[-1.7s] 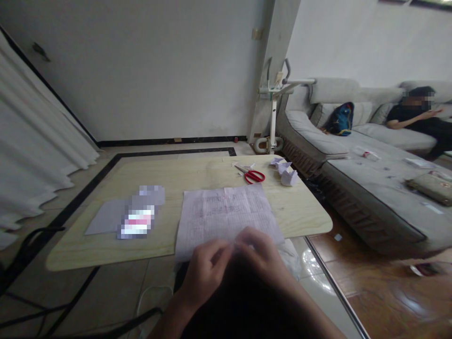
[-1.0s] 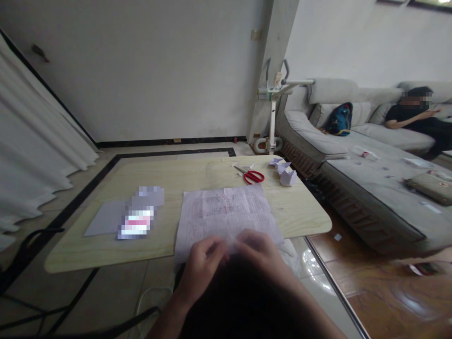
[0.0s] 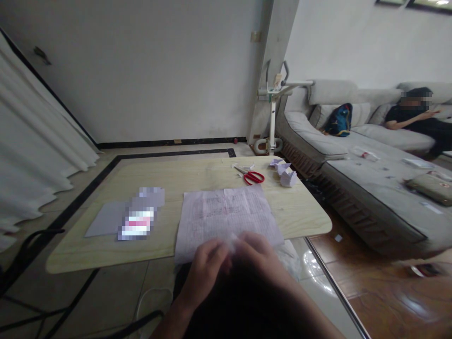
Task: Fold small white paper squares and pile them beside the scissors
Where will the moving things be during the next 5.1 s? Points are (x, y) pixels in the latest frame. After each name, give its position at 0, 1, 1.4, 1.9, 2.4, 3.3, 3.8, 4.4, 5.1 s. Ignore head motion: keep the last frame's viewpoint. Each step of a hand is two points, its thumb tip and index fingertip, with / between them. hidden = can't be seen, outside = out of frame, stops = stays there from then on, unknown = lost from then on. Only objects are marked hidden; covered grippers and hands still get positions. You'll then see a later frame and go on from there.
small folded white paper: (232, 245) (235, 257) (235, 273) (237, 270) (236, 260) (234, 253) (232, 249) (234, 245) (234, 241)
left hand: (227, 242)/(227, 260) (232, 259)/(230, 272) (234, 266)/(231, 284) (233, 264)/(231, 284) (231, 257)/(228, 277) (231, 252)/(231, 262) (227, 245)/(230, 252) (225, 239)/(231, 245) (227, 237)/(229, 238)
right hand: (234, 241)/(238, 253) (235, 266)/(244, 276) (233, 277)/(240, 291) (236, 269)/(248, 284) (237, 263)/(253, 275) (237, 254)/(238, 259) (235, 245)/(238, 253) (238, 240)/(241, 249) (241, 236)/(242, 244)

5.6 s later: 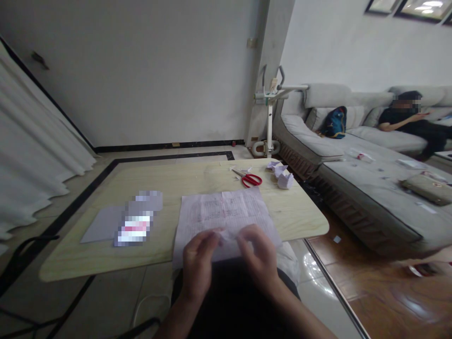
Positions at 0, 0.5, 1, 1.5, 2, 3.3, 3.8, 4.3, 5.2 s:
small folded white paper: (228, 238) (230, 237) (232, 238) (231, 239) (231, 241) (231, 245) stops
left hand: (218, 233)/(222, 233) (218, 230)/(222, 234) (225, 233)/(227, 242) (227, 234)/(227, 246) (227, 237)/(227, 246) (228, 242)/(225, 256) (231, 242)/(228, 262) (230, 244)/(226, 261) (233, 253)/(236, 246)
right hand: (241, 238)/(240, 244) (241, 234)/(242, 242) (239, 233)/(240, 235) (233, 234)/(233, 239) (232, 238)/(233, 243) (234, 238)/(242, 252) (239, 235)/(246, 253) (236, 240)/(242, 253) (232, 248)/(239, 257)

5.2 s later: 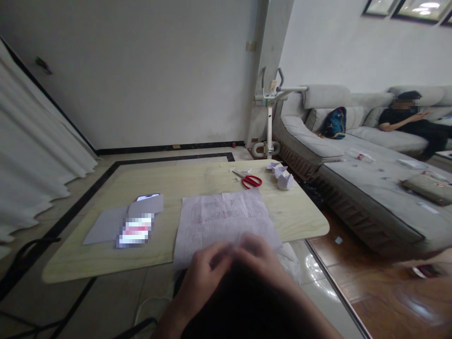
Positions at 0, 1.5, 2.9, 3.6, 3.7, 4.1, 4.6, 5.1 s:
left hand: (233, 254)/(236, 247) (223, 240)/(227, 245) (230, 247)/(231, 242) (226, 247)/(229, 241) (225, 248)/(229, 240) (226, 247)/(231, 243) (230, 246)/(232, 244) (228, 246)/(231, 251)
right hand: (232, 249)/(239, 257) (236, 240)/(232, 241) (237, 243)/(233, 252) (237, 246)/(231, 241) (239, 245)/(232, 238) (239, 248)/(231, 239) (239, 250)/(230, 239) (238, 250)/(227, 239)

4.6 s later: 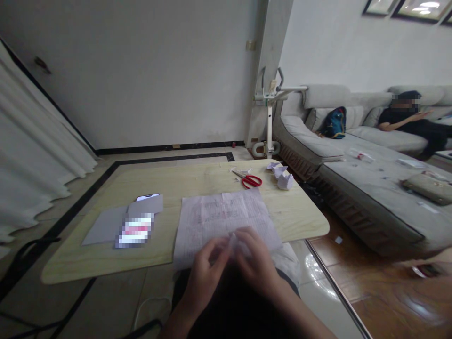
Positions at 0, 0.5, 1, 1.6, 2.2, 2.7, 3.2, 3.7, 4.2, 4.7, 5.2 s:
small folded white paper: (234, 243) (234, 245) (231, 247) (227, 254) (228, 258) (221, 265) (226, 263) (228, 265) (226, 262) (229, 266) (229, 262)
left hand: (230, 246)/(232, 244) (228, 246)/(231, 251) (223, 244)/(229, 246) (228, 259)/(233, 258) (232, 261)/(237, 262) (226, 254)/(227, 268) (234, 260)/(235, 259) (234, 264)/(235, 264) (234, 265)/(235, 263) (233, 257)/(235, 267) (232, 255)/(234, 262)
right hand: (239, 250)/(230, 240) (238, 250)/(228, 239) (239, 251)/(232, 246) (235, 255)/(228, 249) (237, 263)/(226, 254) (241, 261)/(235, 254) (239, 280)/(228, 270) (236, 279)/(226, 269) (238, 278)/(226, 269) (240, 277)/(228, 270) (238, 276)/(227, 265)

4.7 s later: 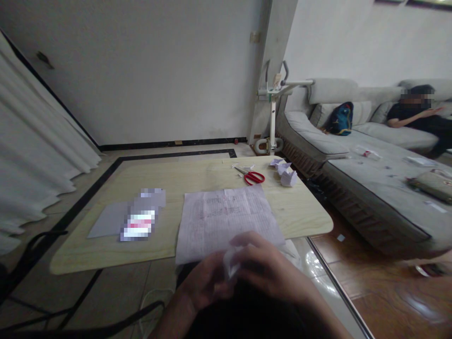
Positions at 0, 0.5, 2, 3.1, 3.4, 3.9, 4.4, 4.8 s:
small folded white paper: (231, 262) (232, 258) (221, 248) (223, 241) (227, 245) (228, 245) stops
stack of folded white papers: (288, 178) (288, 178) (290, 177) (257, 238) (251, 246) (246, 249) stops
left hand: (236, 252)/(238, 263) (234, 251)/(236, 258) (219, 248)/(221, 260) (220, 243)/(216, 254) (224, 248)/(223, 254) (224, 245)/(227, 248) (224, 244)/(227, 250) (227, 246)/(229, 251)
right hand: (242, 272)/(230, 265) (240, 271)/(230, 261) (288, 185)/(295, 173) (260, 254)/(254, 226) (258, 262)/(246, 237) (255, 263)/(243, 238) (253, 266)/(241, 239) (254, 266)/(238, 242)

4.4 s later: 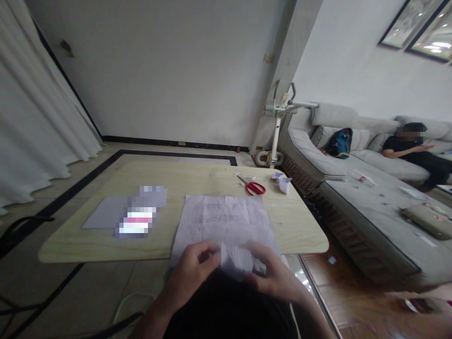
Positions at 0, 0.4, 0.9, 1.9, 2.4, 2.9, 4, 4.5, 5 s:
stack of folded white papers: (241, 261) (242, 261) (245, 264) (292, 194) (287, 190) (283, 188) (283, 185) (284, 185) (295, 184)
left hand: (221, 252)/(222, 258) (223, 255)/(224, 259) (228, 258)/(227, 261) (217, 251)/(216, 253) (217, 251)/(216, 253) (219, 253)/(217, 255) (222, 252)/(218, 263) (222, 253)/(215, 264) (231, 255)/(229, 258)
right hand: (248, 278)/(237, 249) (248, 278)/(235, 251) (246, 284)/(234, 251) (290, 194)/(294, 192) (287, 192)/(291, 188) (283, 194)/(283, 181) (283, 184)/(283, 180) (287, 183)/(287, 179) (242, 267)/(232, 229)

